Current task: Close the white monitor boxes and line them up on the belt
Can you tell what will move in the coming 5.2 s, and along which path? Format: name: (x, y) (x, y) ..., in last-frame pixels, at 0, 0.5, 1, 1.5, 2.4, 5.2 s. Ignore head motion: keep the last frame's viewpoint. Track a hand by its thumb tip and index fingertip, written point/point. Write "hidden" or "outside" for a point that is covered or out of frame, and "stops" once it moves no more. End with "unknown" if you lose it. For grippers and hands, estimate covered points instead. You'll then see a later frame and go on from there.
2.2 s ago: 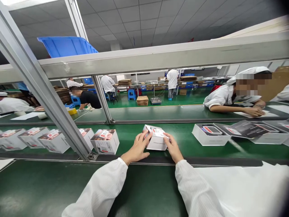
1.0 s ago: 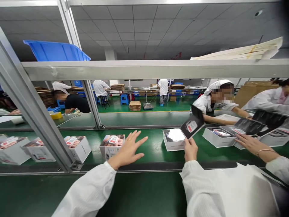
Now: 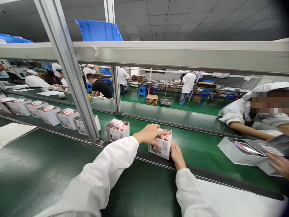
white monitor box: (161, 143) (155, 142) (134, 135) stops
white monitor box: (242, 151) (242, 151) (242, 151) (242, 151) (242, 151) (159, 138)
white monitor box: hidden hidden hidden hidden (236, 152) (187, 139)
left hand: (162, 147)/(171, 132) (156, 147)/(163, 133) unknown

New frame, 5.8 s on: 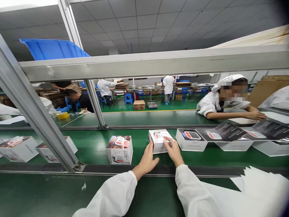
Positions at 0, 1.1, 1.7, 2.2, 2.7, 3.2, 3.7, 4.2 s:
white monitor box: (160, 140) (139, 149) (122, 148) stops
white monitor box: (191, 139) hidden (166, 139) (155, 150) (143, 152) (132, 150) stops
white monitor box: (233, 142) (233, 142) (233, 142) (233, 142) (190, 139) (180, 144) (169, 143) (163, 149)
left hand: (157, 159)/(154, 139) (144, 155)/(148, 134) (161, 150)/(156, 132) (152, 155)/(159, 137) (142, 155)/(147, 136) (166, 154)/(170, 138) (164, 157)/(162, 138) (161, 155)/(169, 138)

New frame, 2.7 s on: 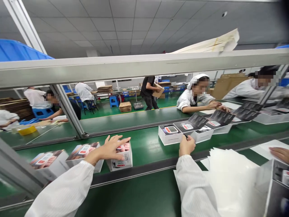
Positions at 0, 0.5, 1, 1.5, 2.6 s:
white monitor box: (120, 155) (104, 156) stops
white monitor box: (170, 134) (162, 140) (152, 141) (146, 148) (117, 153)
left hand: (127, 158)/(131, 138) (149, 152)/(151, 136) (149, 156)/(145, 137) (145, 155)/(152, 137) (170, 203)/(174, 185)
right hand: (183, 134)/(186, 134) (175, 139)/(173, 135) (162, 140)/(161, 137) unknown

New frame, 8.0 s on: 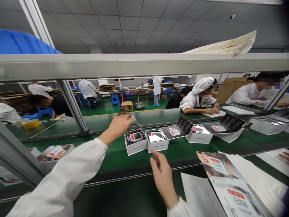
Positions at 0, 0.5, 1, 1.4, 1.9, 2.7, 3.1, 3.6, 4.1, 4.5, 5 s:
white monitor box: (135, 142) (123, 141) (115, 145) (110, 151) (97, 155) (55, 160) stops
white monitor box: (157, 140) (157, 140) (157, 140) (157, 140) (137, 143) (132, 145) (130, 146) (111, 155) (95, 155) stops
white monitor box: (199, 134) (199, 134) (199, 134) (199, 134) (199, 134) (199, 134) (199, 134) (154, 139) (147, 137) (143, 138) (137, 144)
left hand: (130, 124)/(135, 124) (119, 147)/(124, 134) (114, 153)/(108, 141) (107, 158)/(115, 142) (97, 160)/(106, 139) (125, 158)/(124, 141) (121, 155)/(127, 141) (115, 158)/(121, 138) (132, 145)/(133, 130) (136, 150)/(135, 134) (134, 150)/(139, 131)
right hand: (152, 157)/(151, 151) (136, 135)/(137, 133) (124, 141)/(128, 140) (127, 137)/(121, 140) (152, 138)/(152, 143) (138, 146)/(138, 139) (140, 139)/(136, 138) (167, 140)/(168, 142) (156, 140)/(157, 135) (151, 138)/(151, 134) unknown

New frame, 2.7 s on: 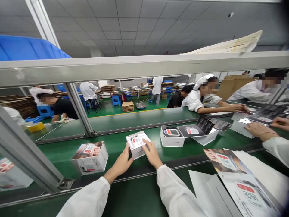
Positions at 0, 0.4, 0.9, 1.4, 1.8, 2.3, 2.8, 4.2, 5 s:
white monitor box: (138, 145) (138, 145) (121, 153) outside stops
white monitor box: (172, 136) (172, 136) (161, 138) (153, 136) (148, 137) (142, 143) (121, 152) (82, 154) (82, 154)
white monitor box: hidden hidden (190, 135) (190, 135) (190, 135) (190, 135) (171, 139) (154, 146) (121, 156)
white monitor box: hidden hidden hidden hidden (251, 197) (251, 197) (251, 197) (251, 197) (236, 193)
left hand: (132, 157)/(130, 140) (128, 154)/(133, 140) (122, 157)/(127, 138) (138, 144)/(139, 129) (142, 149)/(140, 134) (141, 149)/(145, 130) (121, 159)/(126, 138) (145, 153)/(151, 133) (129, 154)/(130, 134)
right hand: (144, 145)/(143, 139) (145, 138)/(141, 137) (172, 139)/(173, 140) (161, 139)/(161, 134) (156, 137)/(155, 133) unknown

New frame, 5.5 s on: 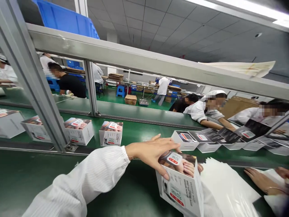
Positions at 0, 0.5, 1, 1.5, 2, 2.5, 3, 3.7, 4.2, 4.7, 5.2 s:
white monitor box: (180, 181) (157, 158) (148, 140) (142, 134) (133, 134) (119, 133) (98, 124) stops
white monitor box: (184, 140) (184, 140) (184, 140) (184, 140) (184, 140) (184, 140) (168, 138) (138, 135) (123, 132) (109, 129) (109, 129)
white monitor box: (208, 143) (208, 143) (208, 143) (208, 143) (208, 143) (208, 143) (208, 143) (208, 143) (158, 138) (153, 139) (147, 133)
left hand: (171, 183)/(184, 146) (152, 168)/(162, 141) (142, 148)/(143, 124) (138, 141)/(138, 123) (130, 135)/(133, 128) (112, 136)/(123, 123) (134, 134)/(136, 123) (132, 141)/(143, 126) (142, 142)/(145, 125) (150, 154)/(149, 141) (137, 145)/(142, 133)

